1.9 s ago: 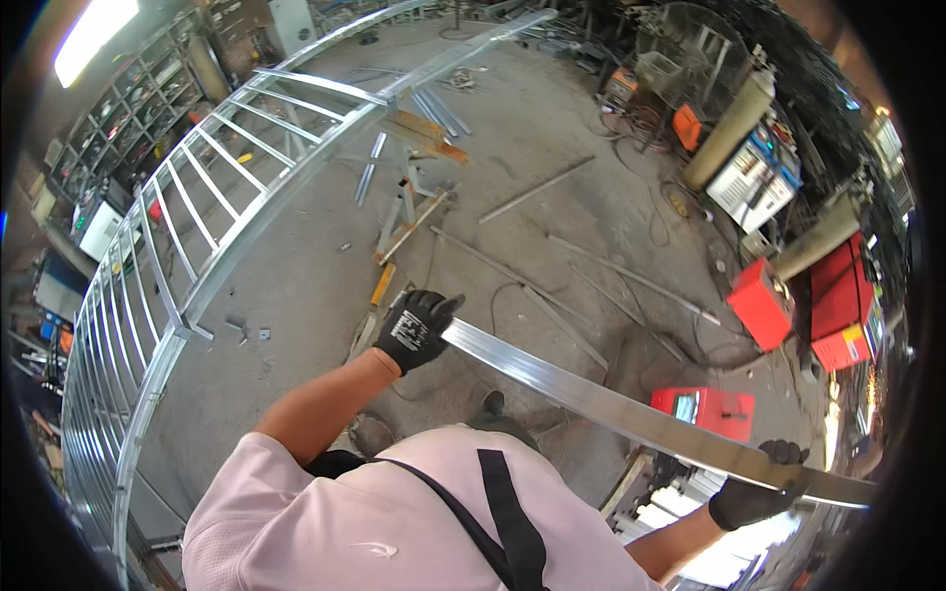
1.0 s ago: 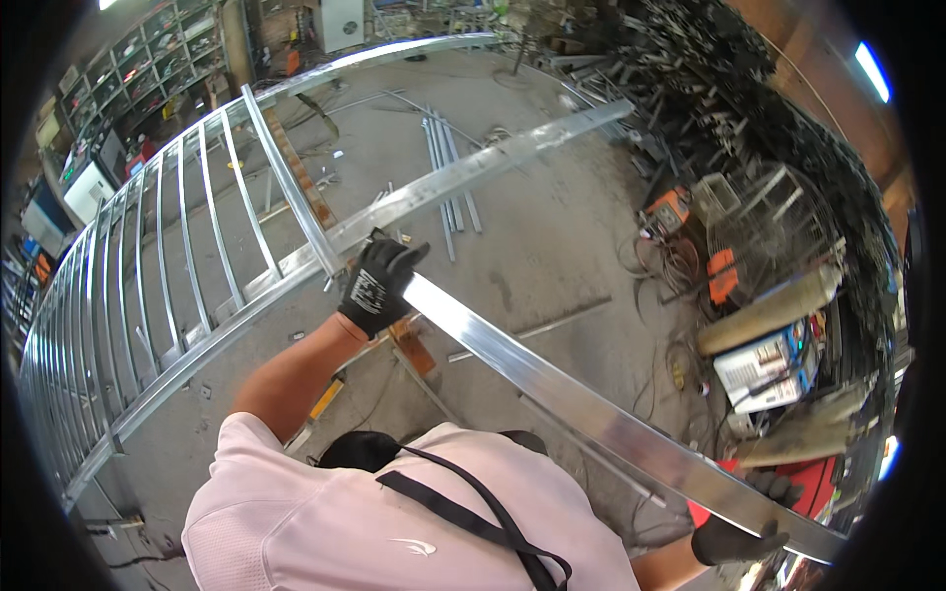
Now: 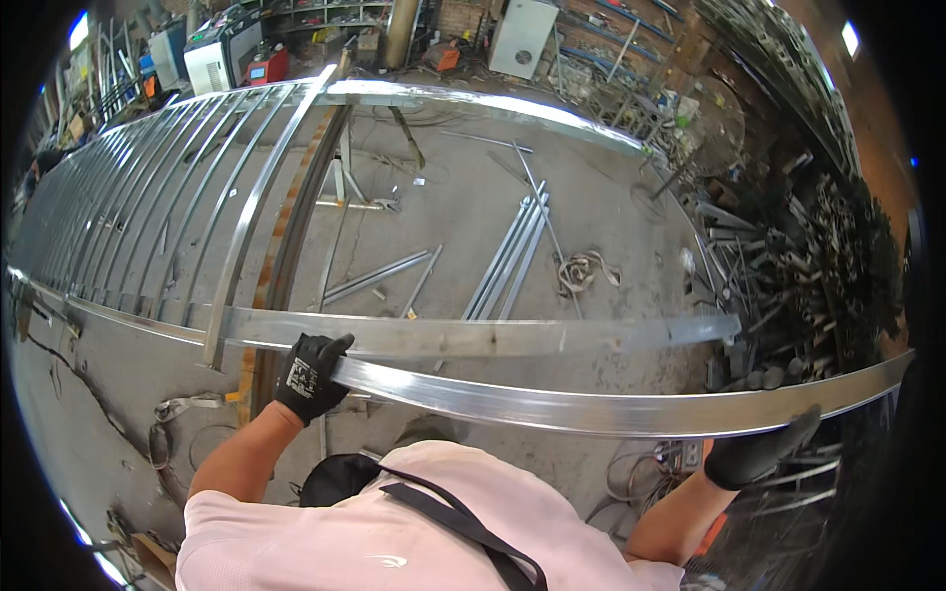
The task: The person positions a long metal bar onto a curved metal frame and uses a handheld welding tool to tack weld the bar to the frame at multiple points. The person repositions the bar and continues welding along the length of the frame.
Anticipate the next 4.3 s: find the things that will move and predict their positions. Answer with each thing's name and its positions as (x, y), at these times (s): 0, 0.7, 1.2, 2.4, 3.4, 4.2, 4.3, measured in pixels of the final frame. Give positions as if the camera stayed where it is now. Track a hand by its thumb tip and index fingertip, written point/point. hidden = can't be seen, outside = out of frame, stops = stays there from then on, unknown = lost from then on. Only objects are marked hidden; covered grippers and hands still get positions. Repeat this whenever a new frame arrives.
long silver metal bar: (650, 415) (606, 231) (567, 223) (538, 240) (544, 230) (576, 248) (576, 247)
left hand: (346, 377)/(349, 339) (457, 431)/(439, 394) (548, 365)/(516, 343) (456, 541)/(446, 540) (509, 565)/(498, 561) (502, 561)/(500, 565) (496, 563)/(499, 566)
right hand: (811, 411)/(792, 364) (626, 190)/(611, 195) (550, 230)/(547, 236) (528, 262)/(524, 258) (537, 254)/(534, 262) (584, 269)/(573, 264) (573, 278)/(561, 272)

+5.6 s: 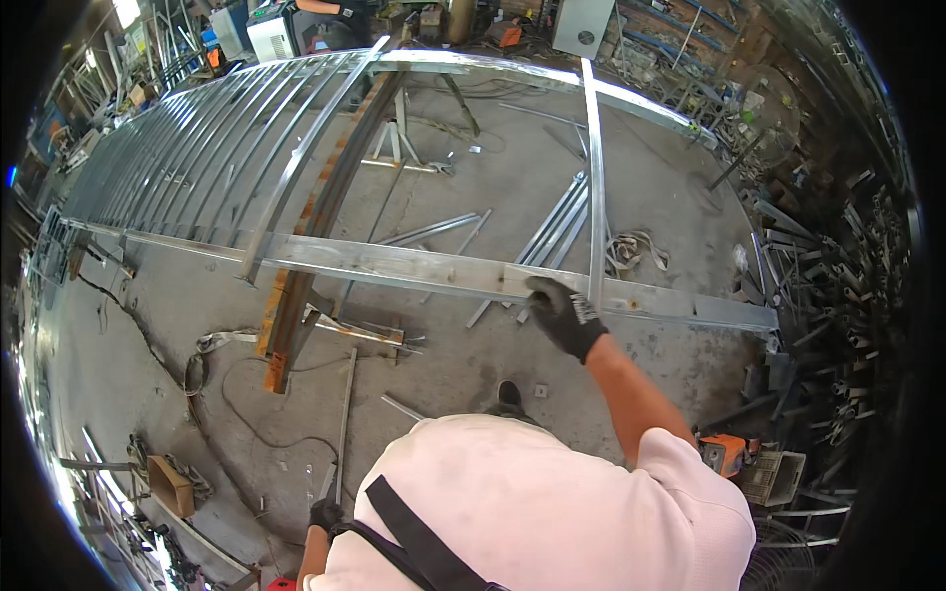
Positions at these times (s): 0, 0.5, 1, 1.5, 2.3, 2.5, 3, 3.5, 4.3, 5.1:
long silver metal bar: (597, 204) (598, 204) (597, 196) (597, 195) (577, 168) stops
left hand: (335, 498)/(333, 505) (351, 493)/(350, 501) (365, 498)/(361, 502) (365, 498)/(363, 503) (372, 524)/(374, 528) (331, 497)/(332, 500) (271, 531)/(276, 536) (231, 532)/(237, 535) (100, 420)/(102, 420) (69, 302)/(71, 300)
right hand: (531, 304)/(531, 284) (588, 315)/(603, 297) (580, 318)/(601, 293) (581, 317)/(602, 292) (424, 367)/(415, 342) (360, 391)/(350, 370) (210, 388)/(211, 378) (159, 357)/(164, 346) (122, 330)/(126, 330) (131, 347)/(135, 350)

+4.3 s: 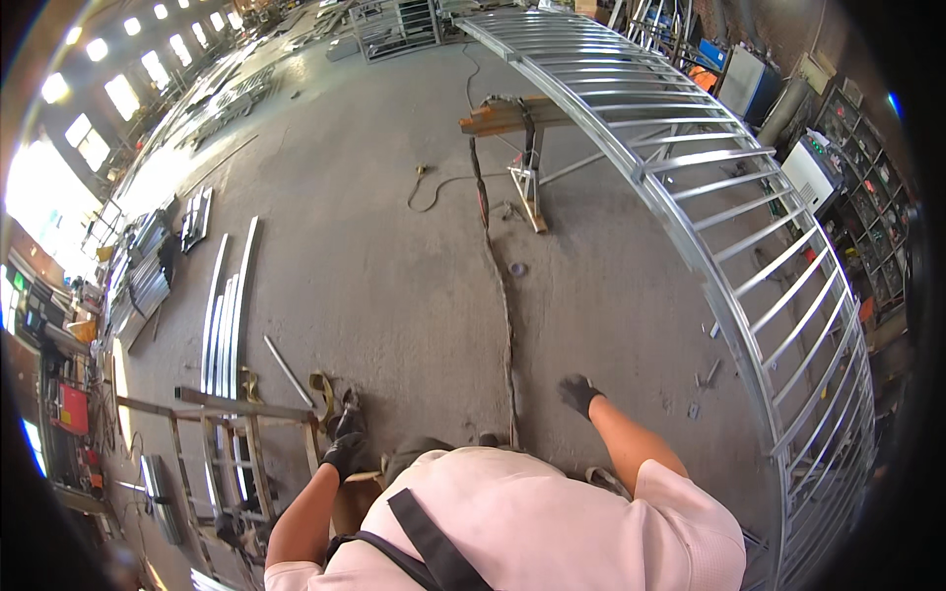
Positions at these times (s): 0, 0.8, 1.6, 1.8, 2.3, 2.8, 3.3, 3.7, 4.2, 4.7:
handheld welding gun with cable: hidden (511, 137) (511, 137) (511, 137) (511, 137) (511, 137) (501, 135) (489, 145) (503, 188) (543, 401)
left hand: (368, 444)/(369, 439) (446, 167)/(446, 162) (503, 121)/(499, 118) (492, 116)/(488, 113) (479, 104)/(478, 99) (474, 111)/(473, 106) (469, 112)/(466, 107) (456, 132)/(457, 130) (480, 153)/(492, 154) (495, 250)/(516, 269)
right hand: (554, 392)/(554, 390) (511, 380)/(511, 386) (401, 303)/(391, 307) (383, 279)/(374, 282) (419, 320)/(414, 323) (383, 368)/(384, 369) (388, 357)/(398, 362) (388, 354)/(391, 365) (496, 267)/(491, 269) (518, 447)/(544, 416)

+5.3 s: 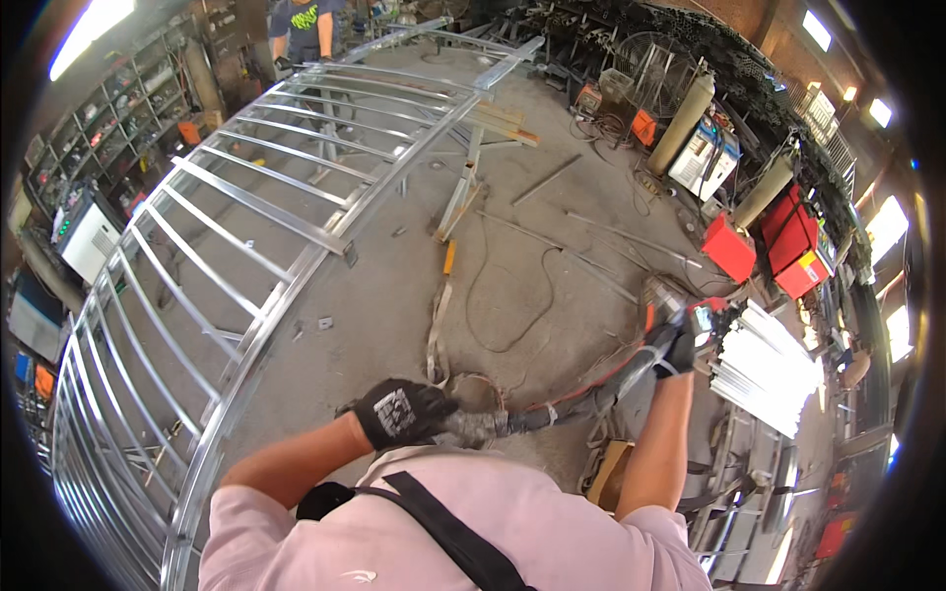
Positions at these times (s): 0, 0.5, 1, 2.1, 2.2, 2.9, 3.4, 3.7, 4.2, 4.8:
handheld welding gun with cable: (670, 304) (742, 72) hidden (522, 96) (520, 98) (521, 102) (528, 106) (525, 113) (516, 117) (512, 122)
left hand: (439, 431)/(455, 406) (529, 239)/(536, 213) (417, 179)/(399, 164) (434, 164)/(422, 165) stops
right hand: (691, 305)/(669, 295) (725, 60)/(702, 60) unknown

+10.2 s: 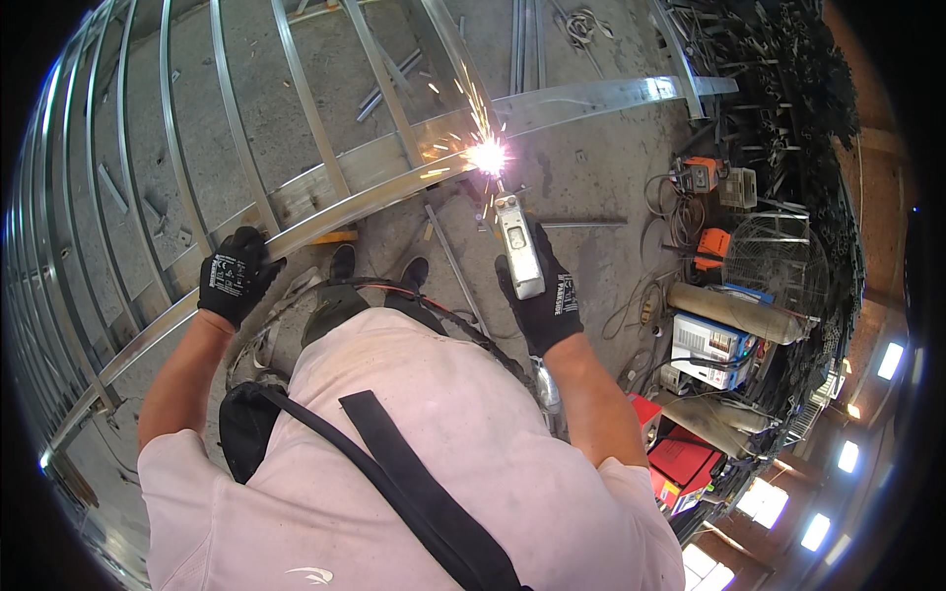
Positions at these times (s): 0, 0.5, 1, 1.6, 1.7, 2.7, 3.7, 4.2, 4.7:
handheld welding gun with cable: (517, 245) (530, 271) (530, 290) (496, 279) (495, 278) (473, 265) stops
right hand: (504, 263)/(524, 217) (507, 285)/(532, 241) (501, 298)/(529, 271) (477, 289)/(502, 258) (476, 288)/(503, 258) (454, 274)/(486, 249) stops

